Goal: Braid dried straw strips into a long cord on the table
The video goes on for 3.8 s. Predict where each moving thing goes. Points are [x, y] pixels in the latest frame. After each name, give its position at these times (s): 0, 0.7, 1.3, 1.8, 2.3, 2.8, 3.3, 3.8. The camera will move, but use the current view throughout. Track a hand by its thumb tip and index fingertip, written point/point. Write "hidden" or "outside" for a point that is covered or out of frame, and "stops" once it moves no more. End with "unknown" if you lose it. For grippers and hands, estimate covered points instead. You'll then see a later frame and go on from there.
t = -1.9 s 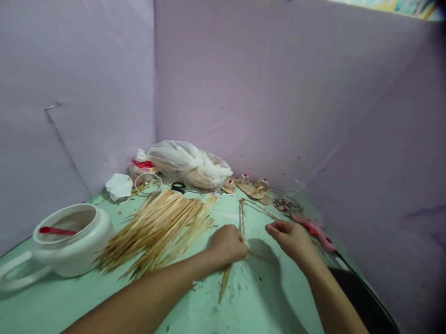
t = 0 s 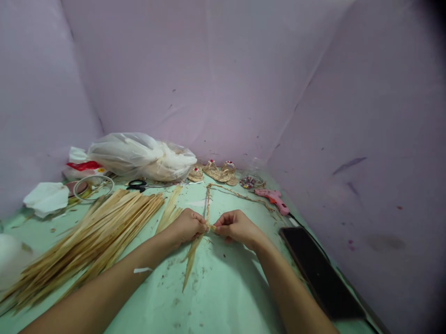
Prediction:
long dried straw strip: [191, 257] [190, 258] hidden hidden [236, 257] [223, 267] [208, 279] [180, 285]
left hand: [209, 229]/[206, 233] [206, 230]/[207, 235] [202, 232]/[198, 238] unknown
right hand: [216, 232]/[216, 231] [208, 229]/[208, 232] [210, 230]/[212, 232] [212, 232]/[211, 232] [211, 231]/[210, 233] [214, 235]/[208, 236] [210, 232]/[206, 230] [208, 230]/[208, 226]

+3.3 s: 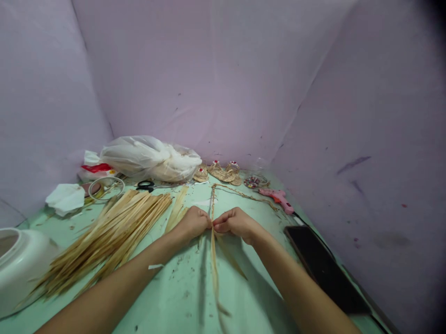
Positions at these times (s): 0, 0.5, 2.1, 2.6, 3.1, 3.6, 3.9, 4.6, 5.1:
long dried straw strip: [215, 274] [190, 279] hidden [180, 280] [179, 278] [176, 281] [175, 281] [171, 284] hidden
right hand: [217, 230]/[212, 228] [214, 228]/[215, 225] [214, 230]/[216, 227] [214, 231]/[216, 228] [213, 231]/[216, 230] [220, 235]/[218, 239] [209, 254]/[204, 250] [214, 231]/[215, 236] [213, 231]/[214, 233]

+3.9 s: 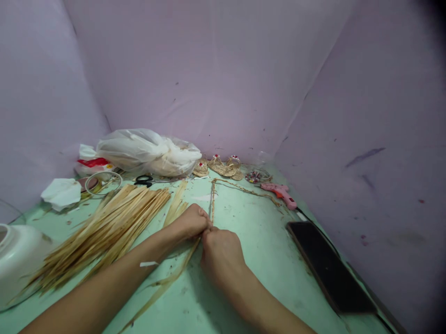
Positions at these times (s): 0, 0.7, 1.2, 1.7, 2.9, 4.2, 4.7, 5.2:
left hand: [208, 229]/[211, 232] [211, 227]/[209, 231] [201, 232]/[201, 236] unknown
right hand: [208, 250]/[203, 245] [213, 226]/[214, 232] [212, 227]/[213, 229] [214, 228]/[213, 227] [211, 238]/[210, 240] [212, 231]/[211, 230] [209, 231]/[210, 233] [212, 235]/[212, 238]

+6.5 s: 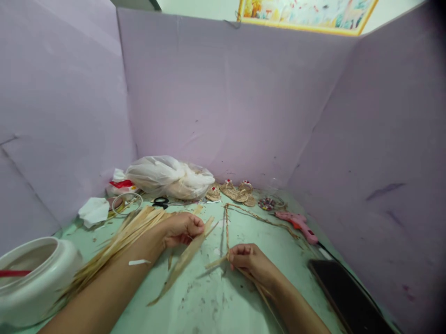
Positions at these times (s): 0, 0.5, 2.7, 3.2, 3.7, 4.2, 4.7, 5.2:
wide dried straw strip: [181, 263] [186, 274] [177, 301] hidden hidden hidden hidden hidden
narrow dried straw strip: [197, 212] [197, 212] [197, 212] [197, 212] [195, 225] [181, 284] [172, 282] [186, 288]
left hand: [206, 235]/[198, 234] [215, 246]/[211, 246] [215, 269]/[212, 269] unknown
right hand: [229, 261]/[231, 267] [233, 252]/[233, 254] [229, 250]/[230, 252] [229, 249]/[231, 251] [227, 261]/[226, 265] [228, 263]/[229, 268] [228, 262]/[229, 267] [228, 262]/[226, 265]

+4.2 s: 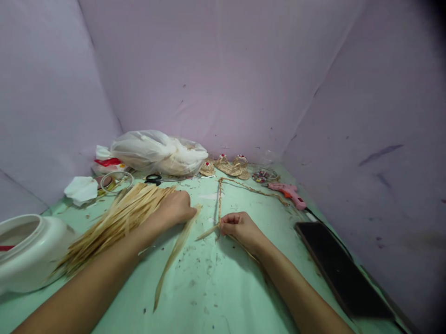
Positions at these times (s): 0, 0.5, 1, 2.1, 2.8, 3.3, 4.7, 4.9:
narrow dried straw strip: [176, 249] [167, 248] [180, 251] [183, 255] [183, 252] [184, 252] [175, 267] [175, 269]
left hand: [194, 209]/[187, 212] [192, 215]/[190, 217] [211, 222]/[210, 221] [219, 227]/[217, 231] [216, 228]/[218, 230] [216, 229]/[217, 232] [217, 227]/[215, 231] [213, 231]/[214, 235]

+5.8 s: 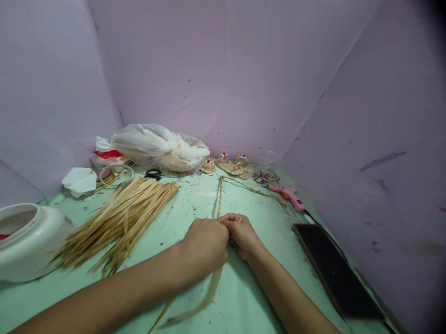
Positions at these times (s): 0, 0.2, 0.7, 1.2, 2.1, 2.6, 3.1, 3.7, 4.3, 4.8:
right hand: [220, 226]/[219, 225] [219, 223]/[219, 225] [219, 229]/[218, 229] [220, 242]/[216, 239] [218, 227]/[220, 234] [215, 228]/[213, 229] [216, 224]/[217, 230] [216, 226]/[217, 230] [217, 229]/[218, 235] [220, 231]/[214, 233]

